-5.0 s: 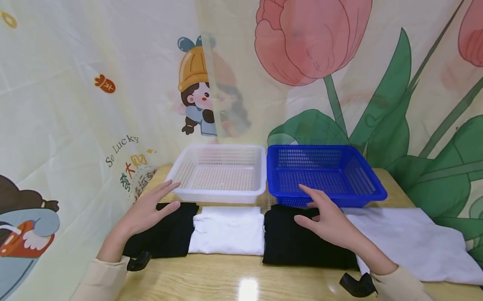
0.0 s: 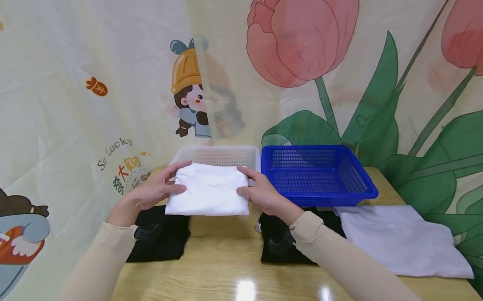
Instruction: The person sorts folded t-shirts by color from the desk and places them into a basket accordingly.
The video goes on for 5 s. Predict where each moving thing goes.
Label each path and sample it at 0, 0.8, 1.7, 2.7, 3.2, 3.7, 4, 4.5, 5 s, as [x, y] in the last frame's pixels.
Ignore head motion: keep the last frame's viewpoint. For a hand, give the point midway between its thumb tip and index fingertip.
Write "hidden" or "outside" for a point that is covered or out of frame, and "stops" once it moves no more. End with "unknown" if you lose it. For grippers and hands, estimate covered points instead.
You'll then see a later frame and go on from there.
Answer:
small folded white t-shirt: [209, 190] [210, 170] [212, 174] [213, 175] [212, 180] stops
left hand: [186, 176] [189, 158] [194, 165] [194, 167] [195, 171] [199, 165] [213, 169] [247, 197] [296, 216]
right hand: [234, 179] [234, 160] [235, 168] [234, 169] [230, 169] [243, 158] [278, 163] [338, 191] [391, 212]

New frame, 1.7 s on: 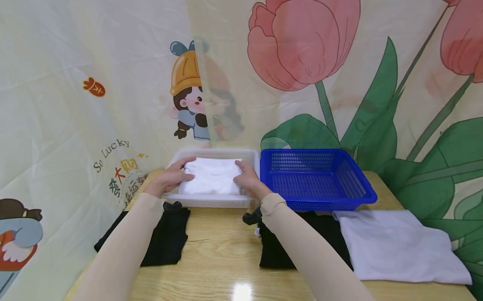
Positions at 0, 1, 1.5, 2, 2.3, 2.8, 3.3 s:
left hand: [192, 167] [193, 169] [193, 173] [197, 168] [212, 172] [247, 201] [296, 221]
right hand: [234, 171] [232, 172] [229, 172] [243, 161] [279, 167] [338, 196] [390, 217]

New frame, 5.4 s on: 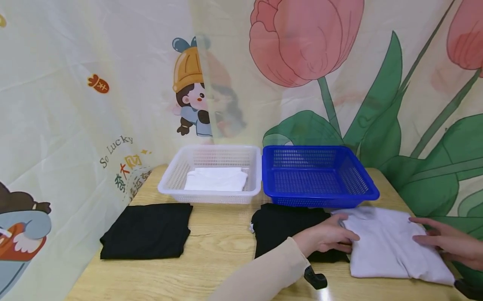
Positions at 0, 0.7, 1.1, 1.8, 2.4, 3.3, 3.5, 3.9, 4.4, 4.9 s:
large folded white t-shirt: [390, 243] [392, 243] [389, 245] [378, 244] [298, 241] [225, 184] [219, 174] [214, 164] [213, 171] [214, 176]
left hand: [355, 230] [359, 236] [357, 236] [340, 224] [266, 216] [195, 165] [190, 157] [186, 150] [190, 159] [191, 168]

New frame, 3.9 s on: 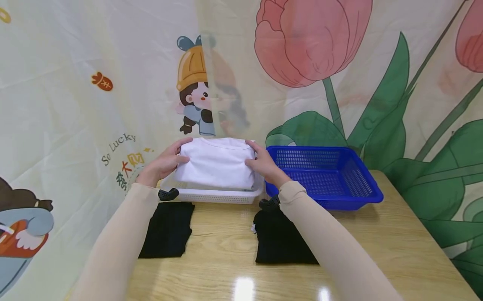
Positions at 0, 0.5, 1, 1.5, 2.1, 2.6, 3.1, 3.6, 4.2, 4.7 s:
large folded white t-shirt: [217, 164] [216, 171] [217, 175] stops
folded black t-shirt with white tag: [287, 238] [287, 238] [287, 238] [287, 238] [287, 238] [287, 238] [287, 238] [287, 238] [312, 231] [308, 231]
left hand: [189, 150] [192, 158] [193, 167] [190, 164] [208, 162] [233, 194] [246, 213] [255, 217] [266, 221] [271, 224]
right hand: [244, 151] [241, 162] [237, 166] [237, 164] [303, 171] [338, 202] [344, 216] [349, 223] [340, 225] [324, 227]

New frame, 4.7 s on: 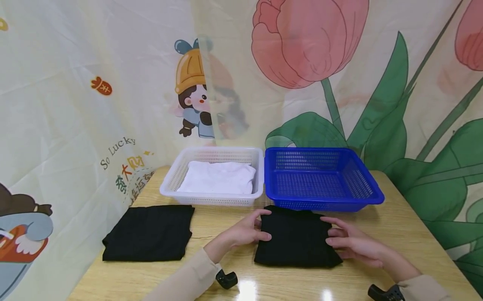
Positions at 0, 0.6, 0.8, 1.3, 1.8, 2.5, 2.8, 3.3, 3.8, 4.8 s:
folded black t-shirt with white tag: [297, 237] [308, 241] [316, 238] [334, 212] [326, 177] [317, 176] [316, 178] [314, 178] [315, 180] [311, 183]
left hand: [270, 226] [280, 229] [288, 226] [300, 198] [298, 167] [292, 168] [292, 171] [292, 172] [291, 175] [289, 170]
right hand: [324, 230] [329, 235] [341, 231] [364, 198] [352, 167] [338, 170] [335, 173] [333, 174] [332, 177] [339, 169]

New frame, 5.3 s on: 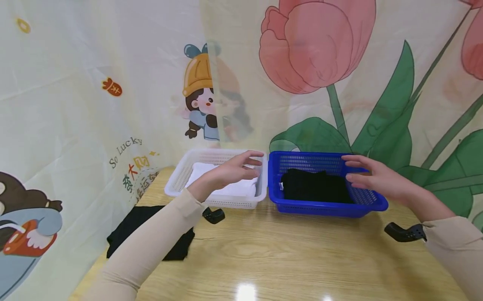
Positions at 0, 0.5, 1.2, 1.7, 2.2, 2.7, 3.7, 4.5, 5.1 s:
folded black t-shirt: [143, 226] [143, 226] [143, 226] [143, 226] [143, 226] [159, 234] [175, 240] [195, 240] [216, 239]
left hand: [261, 165] [207, 180] [158, 201] [133, 205] [131, 214] [140, 217] [155, 226] [175, 226] [194, 223]
right hand: [344, 167] [321, 188] [267, 221] [235, 223] [220, 223] [217, 226] [215, 227] [225, 225] [242, 223]

